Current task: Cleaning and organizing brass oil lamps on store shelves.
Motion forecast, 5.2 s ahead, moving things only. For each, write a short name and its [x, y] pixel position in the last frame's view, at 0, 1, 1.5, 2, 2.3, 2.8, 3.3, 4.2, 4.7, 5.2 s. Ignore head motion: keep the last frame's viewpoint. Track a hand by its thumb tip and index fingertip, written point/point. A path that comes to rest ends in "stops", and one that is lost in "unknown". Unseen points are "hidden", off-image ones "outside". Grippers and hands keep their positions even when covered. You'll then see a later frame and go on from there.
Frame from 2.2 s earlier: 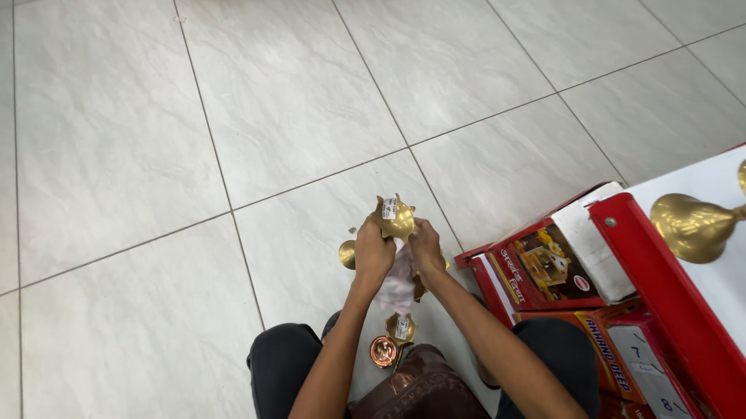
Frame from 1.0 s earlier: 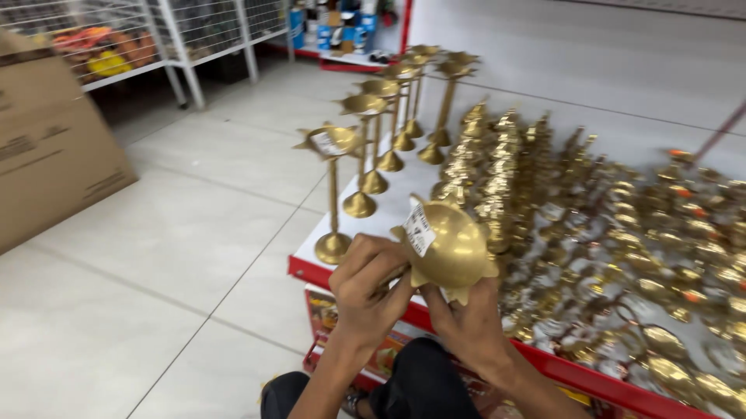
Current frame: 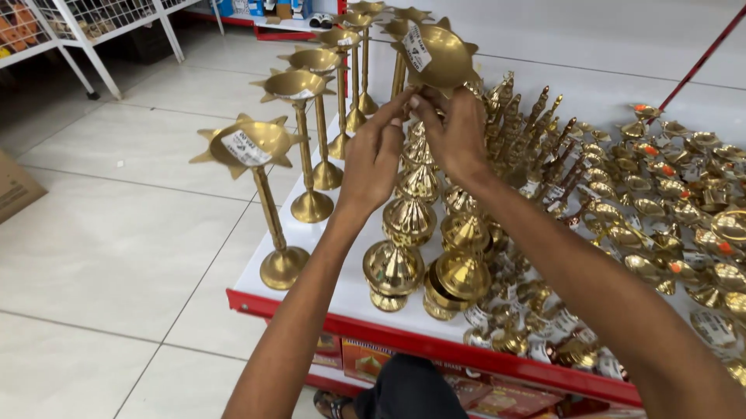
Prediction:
small brass star-bowl oil lamp: [431, 79] [386, 107] [386, 107] [388, 108] [390, 109] [383, 108] [383, 108] hidden hidden hidden
left hand: [390, 125]/[405, 90] [379, 128]/[382, 115] [387, 156]/[383, 130] [390, 178]/[386, 148] [385, 175]/[385, 143] [390, 181]/[375, 133] outside/[303, 347] outside outside outside
right hand: [418, 97]/[417, 90] [384, 110]/[386, 100] [386, 105]/[391, 95] [389, 130]/[393, 125] [398, 137]/[396, 130] [407, 161]/[391, 120] [350, 326]/[335, 285] outside outside outside

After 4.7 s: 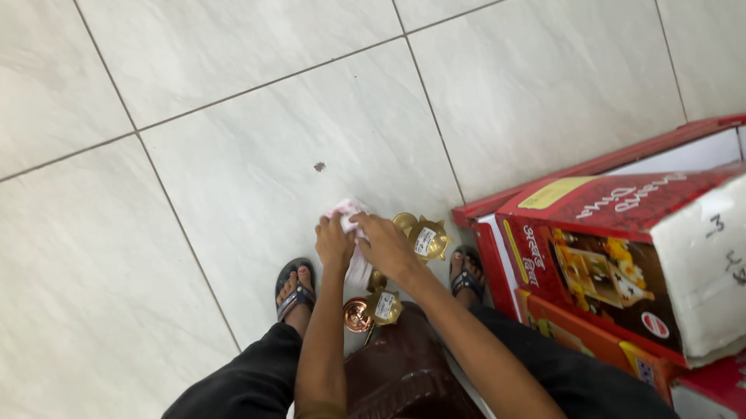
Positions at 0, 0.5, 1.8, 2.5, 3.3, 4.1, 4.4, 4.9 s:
small brass star-bowl oil lamp: [422, 236] [422, 236] [360, 230] [392, 227] [410, 257] [390, 221] [402, 204] [312, 178]
white and pink cloth: [352, 233] [465, 216] [408, 297] [478, 331] [464, 272] [414, 287] [412, 299] [377, 302]
left hand: [354, 234]/[343, 215] [383, 169]/[387, 158] [377, 234]/[416, 231] [373, 226]/[415, 207] [384, 229]/[426, 233] [334, 200]/[384, 213] [415, 235]/[411, 226] [307, 174]/[331, 153]
right hand: [356, 241]/[349, 221] [465, 215]/[459, 161] [399, 302]/[401, 271] [468, 264]/[449, 228] [494, 208]/[464, 201] [398, 263]/[405, 241] [391, 267]/[389, 233] [358, 315]/[361, 267]

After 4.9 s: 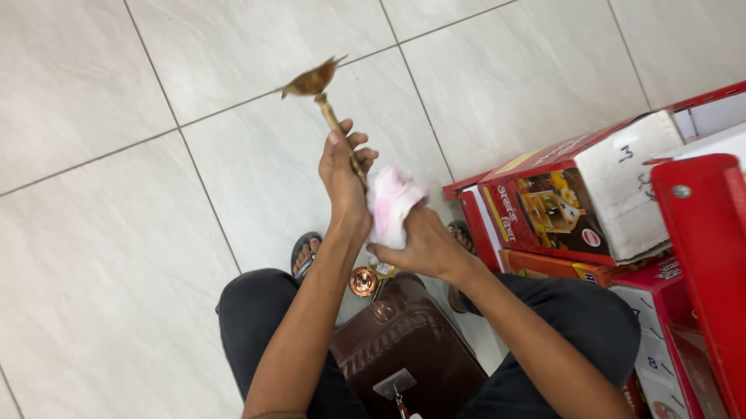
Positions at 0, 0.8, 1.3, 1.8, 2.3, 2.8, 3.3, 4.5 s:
small brass star-bowl oil lamp: [340, 140] [329, 153] [333, 176] [335, 183] [336, 174] [332, 164] [396, 147] [363, 157]
white and pink cloth: [392, 205] [448, 176] [406, 221] [422, 209] [403, 227] [393, 259] [433, 190] [415, 205]
left hand: [337, 134]/[354, 123] [337, 148]/[331, 133] [325, 161]/[346, 181] [319, 160]/[336, 178] [346, 160]/[352, 171] [333, 155]/[345, 161] [372, 157]/[404, 147] [360, 146]/[370, 137]
right hand: [377, 246]/[379, 209] [412, 200]/[422, 170] [392, 218]/[393, 201] [400, 234]/[412, 204] [423, 249]/[415, 241] [390, 280]/[387, 228] [399, 228]/[407, 198] [407, 237]/[404, 207]

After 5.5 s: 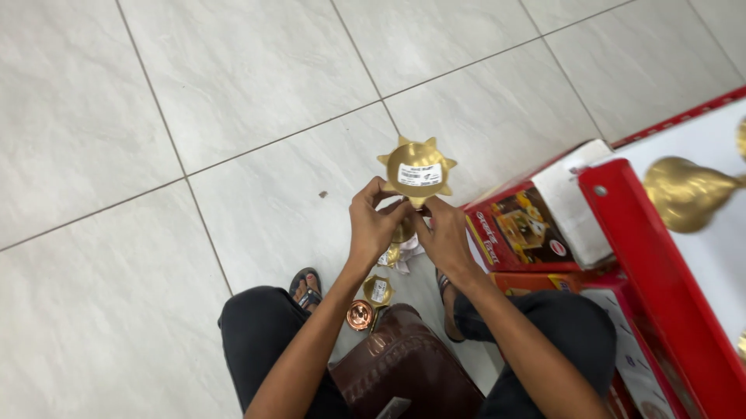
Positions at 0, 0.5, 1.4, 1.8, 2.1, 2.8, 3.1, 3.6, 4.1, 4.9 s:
small brass star-bowl oil lamp: [411, 190] [704, 248] outside outside outside outside outside outside outside hidden
left hand: [414, 204]/[405, 194] [651, 263]/[663, 225] outside outside outside outside outside outside outside [406, 220]/[420, 174]
right hand: [413, 214]/[415, 202] [608, 266]/[627, 248] outside outside outside outside outside outside outside [419, 223]/[429, 171]

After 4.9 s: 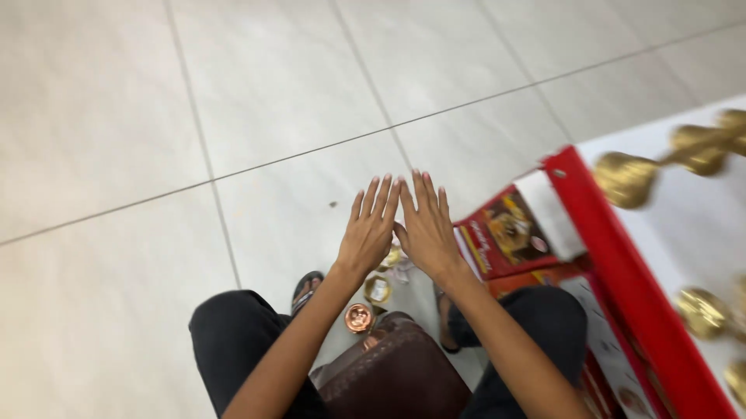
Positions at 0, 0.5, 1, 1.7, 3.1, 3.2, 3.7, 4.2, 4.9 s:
small brass star-bowl oil lamp: [390, 257] [378, 260] [380, 273] [363, 211] [366, 182] [373, 181] [390, 201] [390, 207] [387, 222]
white and pink cloth: [403, 267] [403, 267] [401, 275] [430, 207] [405, 237] [417, 245] [399, 208] [412, 218] [433, 218]
left hand: [387, 223]/[398, 182] [375, 259]/[362, 245] [373, 268]/[373, 261] [348, 193]/[372, 198] [375, 186]/[397, 184] [357, 178]/[384, 170] [359, 187]/[374, 201] [365, 188]/[381, 206] [366, 199]/[382, 221]
right hand: [397, 225]/[406, 180] [397, 254]/[398, 242] [391, 243]/[405, 224] [449, 188]/[436, 177] [394, 225]/[393, 210] [407, 220]/[411, 198] [400, 209]/[394, 172] [416, 208]/[406, 181] [414, 211]/[407, 180]

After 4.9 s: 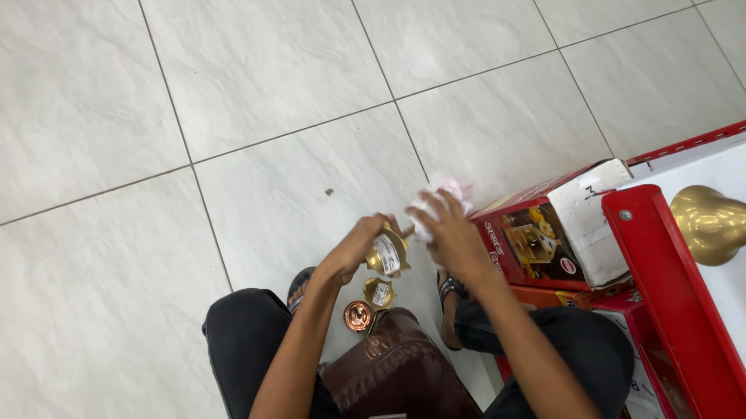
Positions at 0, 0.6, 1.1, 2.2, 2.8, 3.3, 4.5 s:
small brass star-bowl oil lamp: [402, 239] [411, 218] [346, 209] [389, 202] [374, 243] [394, 217] outside
white and pink cloth: [441, 207] [419, 257] [429, 239] [442, 236] [416, 261] [418, 228] [701, 411]
left hand: [380, 214]/[398, 239] [390, 206]/[419, 204] [339, 198]/[355, 203] [391, 208]/[388, 219] [410, 240]/[397, 241] [391, 218]/[398, 220] outside
right hand: [434, 227]/[430, 194] [405, 250]/[414, 222] [431, 230]/[437, 209] [441, 231]/[441, 216] [420, 237]/[417, 223] [398, 247]/[402, 218] outside

